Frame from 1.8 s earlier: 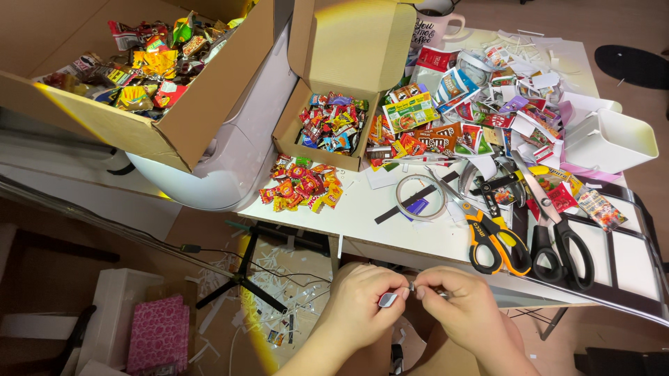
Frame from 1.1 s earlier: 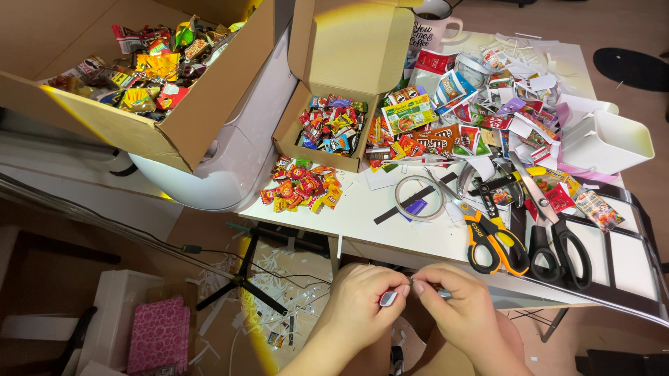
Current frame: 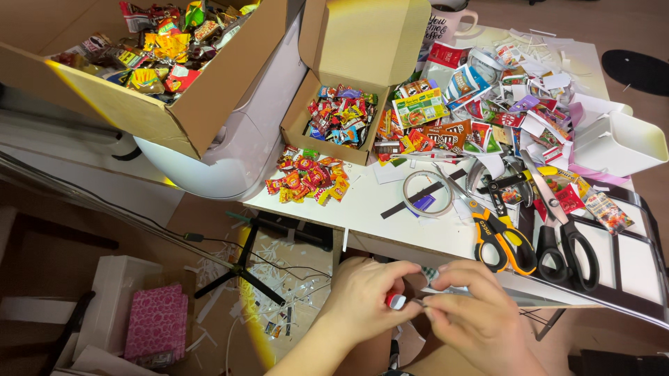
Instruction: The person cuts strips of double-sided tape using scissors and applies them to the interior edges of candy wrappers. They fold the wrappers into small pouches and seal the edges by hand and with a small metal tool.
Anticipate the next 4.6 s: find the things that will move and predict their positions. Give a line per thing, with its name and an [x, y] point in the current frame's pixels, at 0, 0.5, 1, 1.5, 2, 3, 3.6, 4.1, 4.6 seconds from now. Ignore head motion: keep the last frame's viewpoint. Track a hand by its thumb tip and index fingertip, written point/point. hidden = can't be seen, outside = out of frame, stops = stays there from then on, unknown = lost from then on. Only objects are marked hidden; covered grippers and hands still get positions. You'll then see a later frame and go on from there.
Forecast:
small red candy wrapper pouch: [397, 301] [403, 310] [404, 311] [405, 314] [408, 303] [426, 283] [419, 278] [402, 268] [395, 279]
left hand: [415, 303]/[416, 272] [419, 310]/[426, 267] [417, 319]/[426, 265] [420, 318]/[414, 248] [413, 305]/[414, 246] [419, 292]/[413, 286] [405, 284]/[401, 282] [402, 281]/[399, 265] [397, 291]/[397, 271]
right hand: [429, 303]/[427, 302] [419, 315]/[412, 315] [416, 317]/[410, 315] [412, 323]/[410, 329] [407, 319]/[414, 324] [431, 293]/[417, 288] [422, 289]/[422, 279] [433, 285]/[420, 274] [436, 229]/[431, 217]

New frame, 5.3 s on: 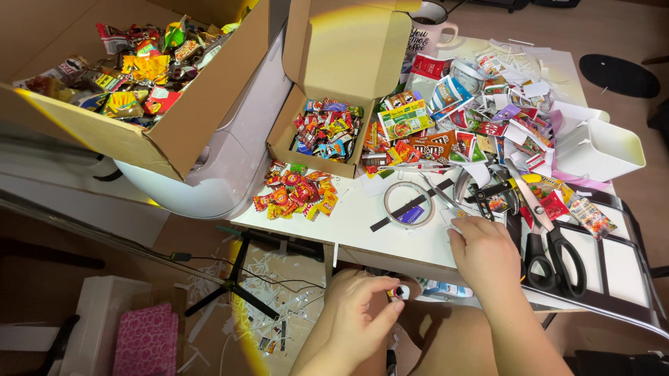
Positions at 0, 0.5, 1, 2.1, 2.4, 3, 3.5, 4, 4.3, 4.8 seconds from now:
small red candy wrapper pouch: [397, 294] [398, 294] [383, 283] [388, 278] [393, 290] [387, 292] [388, 290] [381, 287] [383, 290] [384, 299]
long metal tweezers: [412, 169] [412, 169] hidden [493, 297] [451, 332] [417, 336] [467, 332] [469, 216] [422, 198] [432, 199]
left hand: [400, 301]/[397, 286] [400, 303]/[397, 286] [384, 295]/[381, 276] [393, 291]/[383, 271] [401, 298]/[391, 282] [393, 298]/[384, 282] [397, 300]/[386, 282] [380, 287]/[383, 281] [378, 287]/[397, 282] [376, 291]/[399, 296]
right hand: [455, 233]/[454, 222] [470, 227]/[470, 217] [427, 181]/[414, 170] [460, 304]/[469, 282] [425, 321]/[435, 324] [406, 319]/[415, 337] [441, 323]/[447, 318] [452, 226]/[452, 222] [446, 214]/[434, 192] [410, 278]/[397, 261]

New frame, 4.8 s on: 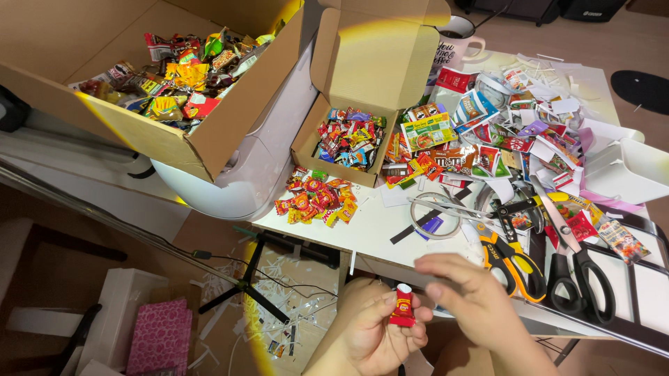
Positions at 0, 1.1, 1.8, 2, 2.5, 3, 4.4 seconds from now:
small red candy wrapper pouch: [402, 306] [413, 328] [418, 331] [419, 337] [417, 342] [415, 342] [416, 324]
left hand: [395, 298]/[418, 304] [407, 324]/[427, 325] [410, 330]/[427, 328] [409, 335]/[430, 331] [411, 337]/[425, 331] [409, 337]/[424, 331] [409, 317]/[431, 327]
right hand: [430, 287]/[418, 269] [418, 316]/[414, 313] [420, 333]/[411, 313] [421, 332]/[413, 322] [421, 334]/[416, 329] [420, 332]/[415, 330] [427, 314]/[430, 318]

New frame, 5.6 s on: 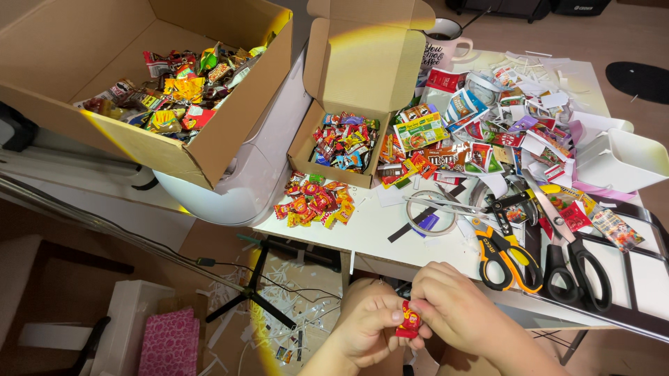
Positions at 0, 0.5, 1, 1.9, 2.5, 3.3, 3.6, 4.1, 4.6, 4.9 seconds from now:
small red candy wrapper pouch: [410, 320] [409, 322] [415, 312] [408, 328] [403, 317] [411, 299] [414, 300] [417, 304] [427, 301] [434, 296]
left hand: [404, 316]/[422, 318] [401, 313]/[419, 318] [408, 300]/[407, 299] [407, 316]/[400, 319] [400, 306]/[395, 312] [396, 291]/[397, 288] [402, 291]/[402, 293] [404, 293]/[406, 294] [414, 289]/[407, 298] [427, 301]/[408, 316]
right hand: [412, 301]/[422, 307] [409, 298]/[414, 306] [419, 303]/[412, 303] [410, 314]/[412, 320] [406, 311]/[416, 315] [421, 298]/[416, 310] [428, 299]/[422, 310] [432, 302]/[430, 315] [447, 288]/[441, 306] [456, 289]/[447, 306]

